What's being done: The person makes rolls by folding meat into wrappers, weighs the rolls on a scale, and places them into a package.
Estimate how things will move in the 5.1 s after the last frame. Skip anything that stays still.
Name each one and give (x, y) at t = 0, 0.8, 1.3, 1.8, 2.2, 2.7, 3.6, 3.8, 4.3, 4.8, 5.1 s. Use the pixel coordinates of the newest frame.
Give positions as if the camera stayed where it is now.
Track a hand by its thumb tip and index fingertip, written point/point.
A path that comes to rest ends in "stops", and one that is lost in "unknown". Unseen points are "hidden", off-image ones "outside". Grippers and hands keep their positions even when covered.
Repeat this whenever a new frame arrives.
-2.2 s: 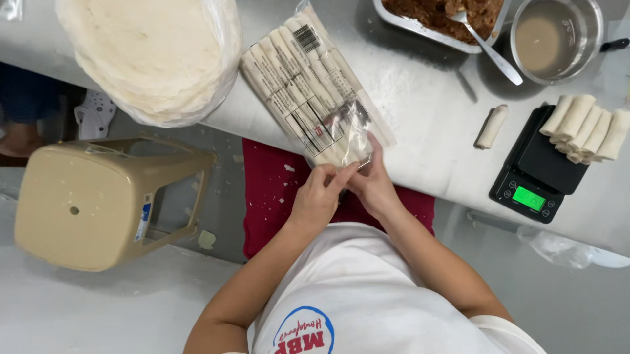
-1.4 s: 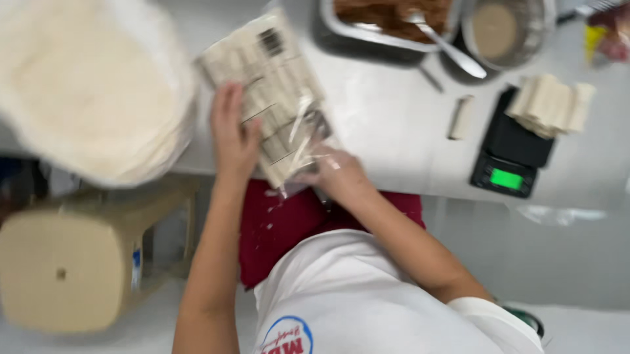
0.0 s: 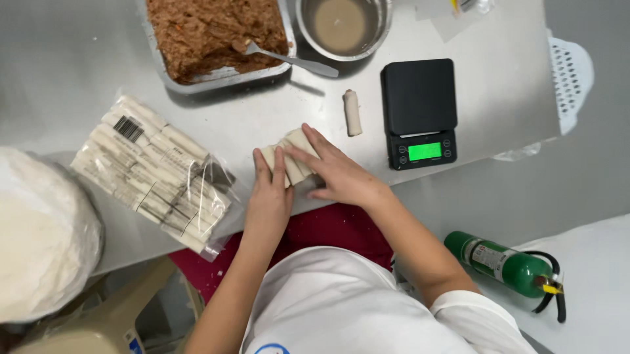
single wrapped roll: (352, 112) (352, 112) (368, 189) (449, 71) (447, 77) stops
small bunch of three rolls: hidden hidden hidden (251, 162) (249, 191) (266, 206) (319, 190) (321, 186) (358, 200) (307, 210) (302, 245)
left hand: (287, 190)/(278, 149) (292, 236)/(312, 219) (271, 174)/(282, 168) (258, 168)/(244, 156) (234, 181)/(253, 168) (260, 210)/(269, 186) (307, 205)/(296, 178) (322, 208)/(301, 175) (300, 175)/(290, 166) (295, 224)/(287, 195) (311, 240)/(309, 213)
right hand: (310, 196)/(284, 150) (404, 156)/(404, 137) (370, 200)/(371, 171) (439, 86)/(454, 67) (298, 160)/(300, 130) (312, 213)/(301, 202) (327, 195)/(315, 166) (320, 195)/(320, 162) (346, 193)/(344, 181) (283, 208)/(277, 193) (280, 256)/(269, 234)

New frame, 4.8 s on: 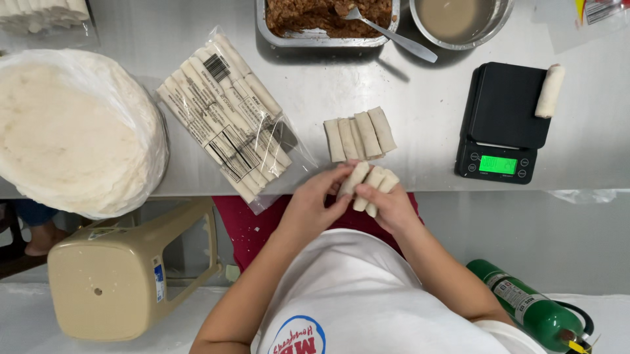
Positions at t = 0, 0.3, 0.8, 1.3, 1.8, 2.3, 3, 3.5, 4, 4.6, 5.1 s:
stack of wrapped rolls: (359, 136) (359, 136) (365, 132) (390, 104) stops
small bunch of three rolls: (370, 187) (355, 220) (384, 194) (387, 198) (320, 172) (315, 171) (313, 176) hidden hidden hidden hidden
left hand: (353, 198)/(354, 167) (367, 217)/(370, 190) (380, 173)/(373, 133) (393, 159)/(393, 122) (287, 174)/(291, 179) (285, 159)/(281, 152) (313, 163)/(314, 159) (313, 159)/(312, 158) (319, 164)/(320, 162) (320, 154)/(325, 147) (348, 111)/(352, 108)
right hand: (349, 179)/(346, 163) (330, 224)/(325, 201) (386, 219)/(399, 185) (393, 218)/(398, 186) (327, 189)/(329, 161) (319, 190)/(326, 163) (300, 191)/(316, 157) (320, 183)/(320, 169) (304, 182)/(303, 153) (309, 179)/(301, 157) (411, 103)/(425, 73)

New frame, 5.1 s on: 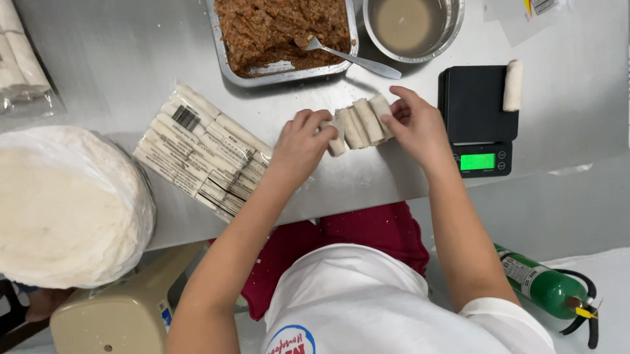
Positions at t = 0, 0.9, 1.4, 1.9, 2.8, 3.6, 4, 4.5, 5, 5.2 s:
large handful of rolls: hidden (405, 193) (384, 194) (392, 195) (411, 197) (414, 187) (413, 189) (435, 188) (402, 205) (399, 212)
left hand: (326, 139)/(329, 137) (377, 191)/(382, 187) (357, 172)/(355, 148) (361, 148)/(377, 139) (371, 128)/(383, 127) (386, 176)/(391, 154) (386, 189)/(392, 165) (351, 142)/(367, 146) (364, 181)/(374, 160) (359, 202)/(371, 170)
right hand: (385, 120)/(393, 90) (388, 181)/(379, 163) (367, 182)/(361, 162) (375, 190)/(373, 176) (398, 190)/(394, 172) (405, 178)/(407, 164) (398, 181)/(401, 181) (437, 181)/(431, 163) (397, 202)/(392, 182) (391, 209)/(387, 187)

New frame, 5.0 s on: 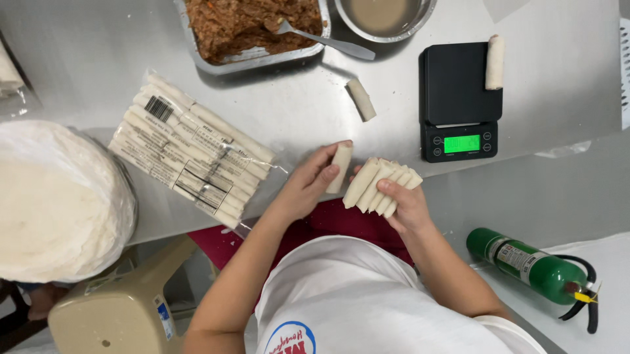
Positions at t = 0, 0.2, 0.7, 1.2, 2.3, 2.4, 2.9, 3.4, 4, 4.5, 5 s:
large handful of rolls: (381, 187) (378, 194) (356, 193) (303, 171) (291, 239) (291, 235) (268, 198) (255, 178) hidden hidden hidden
single wrapped roll: (361, 99) (361, 99) (361, 99) (361, 99) (361, 99) (361, 99) (361, 99) (361, 99) (361, 99) (361, 99) (301, 197)
left hand: (337, 161)/(349, 141) (330, 182)/(344, 150) (365, 232)/(332, 156) (297, 222)/(239, 150) (242, 219)/(240, 189) (247, 222)/(246, 192) (227, 232)/(238, 203) (241, 228)/(247, 228) (202, 190)/(192, 167) (252, 188)/(240, 156) (254, 187)/(239, 152)
right hand: (375, 184)/(371, 164) (369, 191)/(366, 170) (336, 212)/(338, 181) (290, 203)/(362, 150) (310, 250)/(274, 209) (310, 247)/(274, 205) (280, 218)/(266, 167) (275, 202)/(275, 158) (254, 202)/(240, 159) (340, 143)/(338, 129) (309, 212)/(310, 196)

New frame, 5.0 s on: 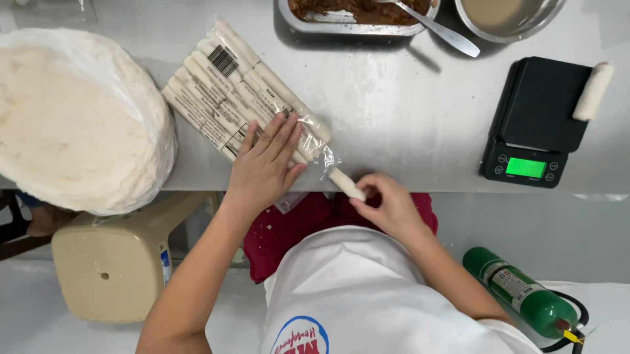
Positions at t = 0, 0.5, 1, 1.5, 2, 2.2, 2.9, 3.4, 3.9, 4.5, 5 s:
clear printed package of rolls: (246, 103) (243, 114) (247, 109) (246, 110) (250, 112) (346, 141) (382, 133) (390, 121) (394, 121) (392, 135) (407, 154)
single wrapped roll: (346, 185) (333, 168) (319, 150) hidden hidden hidden hidden hidden hidden hidden hidden
left hand: (308, 165)/(302, 125) (312, 177)/(313, 151) (329, 166)/(325, 166) (322, 159)/(328, 155) (320, 135)/(325, 133) (261, 125)/(249, 176) (382, 190)/(302, 72) (423, 202)/(491, 149) (457, 207)/(482, 167) (360, 222)/(318, 166) (352, 221)/(316, 162)
right hand: (351, 202)/(357, 186) (339, 182)/(342, 173) (320, 164)/(331, 141) (327, 148)/(316, 125) (350, 197)/(353, 166) (312, 182)/(364, 131) (392, 181)/(465, 69) (500, 157)/(490, 126) (502, 158)/(515, 160) (350, 239)/(328, 163) (448, 208)/(465, 170)

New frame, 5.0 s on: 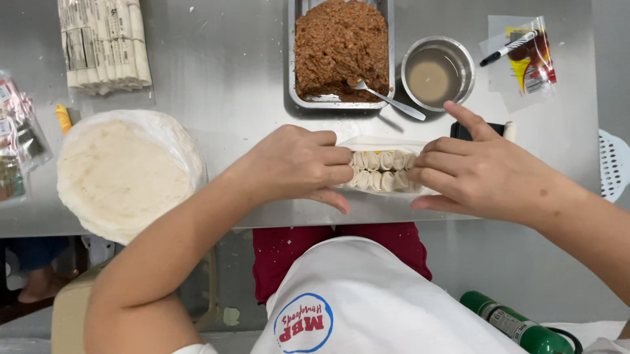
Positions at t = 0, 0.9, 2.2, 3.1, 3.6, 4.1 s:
clear printed package of rolls: (382, 167) (402, 165) (409, 184) (507, 150) stops
single wrapped roll: (510, 131) (510, 131) (377, 154) (395, 149) stops
black and white marker: (509, 47) (509, 47) (509, 47) (509, 47) (501, 64) hidden
left hand: (353, 213)/(328, 176) (339, 176)/(300, 179) (380, 204)/(360, 196) (443, 149)/(441, 169) (392, 204)/(391, 206) (412, 165)/(424, 160)
right hand: (411, 198)/(415, 174) (431, 173)/(447, 180) (383, 165)/(383, 160) (538, 139)/(535, 134) (516, 63)/(507, 52) unknown

